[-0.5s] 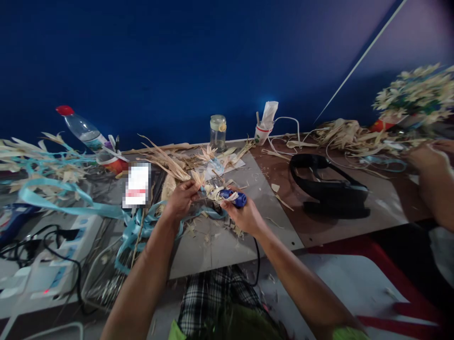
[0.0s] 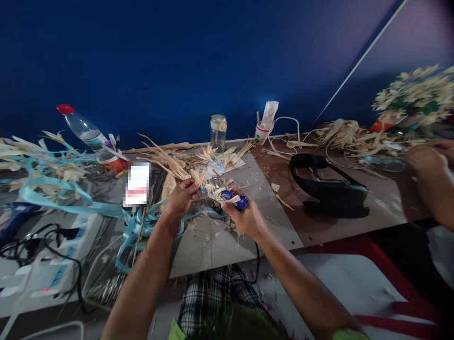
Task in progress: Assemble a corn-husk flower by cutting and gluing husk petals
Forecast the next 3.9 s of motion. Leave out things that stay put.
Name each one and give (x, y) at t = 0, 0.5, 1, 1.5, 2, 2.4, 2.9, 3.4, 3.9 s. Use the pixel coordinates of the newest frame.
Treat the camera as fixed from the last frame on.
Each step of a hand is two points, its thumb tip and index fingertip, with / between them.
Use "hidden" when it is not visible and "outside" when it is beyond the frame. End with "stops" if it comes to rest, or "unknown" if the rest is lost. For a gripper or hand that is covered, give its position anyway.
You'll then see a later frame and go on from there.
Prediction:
blue hot glue gun: (237, 200) (249, 195) (246, 185) stops
corn-husk flower on wire stem: (198, 177) (196, 177) (197, 177) (201, 178) (204, 181) (205, 180) (200, 184) stops
light blue ribbon strip: (215, 212) (215, 212) (215, 212) (217, 216) (216, 219) (218, 217) (218, 216) (218, 218) (220, 222)
left hand: (201, 183)/(197, 187) (200, 181)/(198, 186) (202, 183)/(198, 187) (205, 184)/(201, 189) (210, 187)/(205, 192) (204, 187)/(205, 189) (204, 189)/(203, 186) (202, 190)/(204, 190) (206, 193)/(206, 192)
right hand: (222, 204)/(226, 191) (236, 199)/(249, 178) (245, 192)/(253, 173) (205, 189)/(211, 196) (208, 194)/(209, 198) (209, 194)/(208, 196) (211, 185)/(210, 192) (208, 198)/(210, 196) (210, 193)/(217, 200)

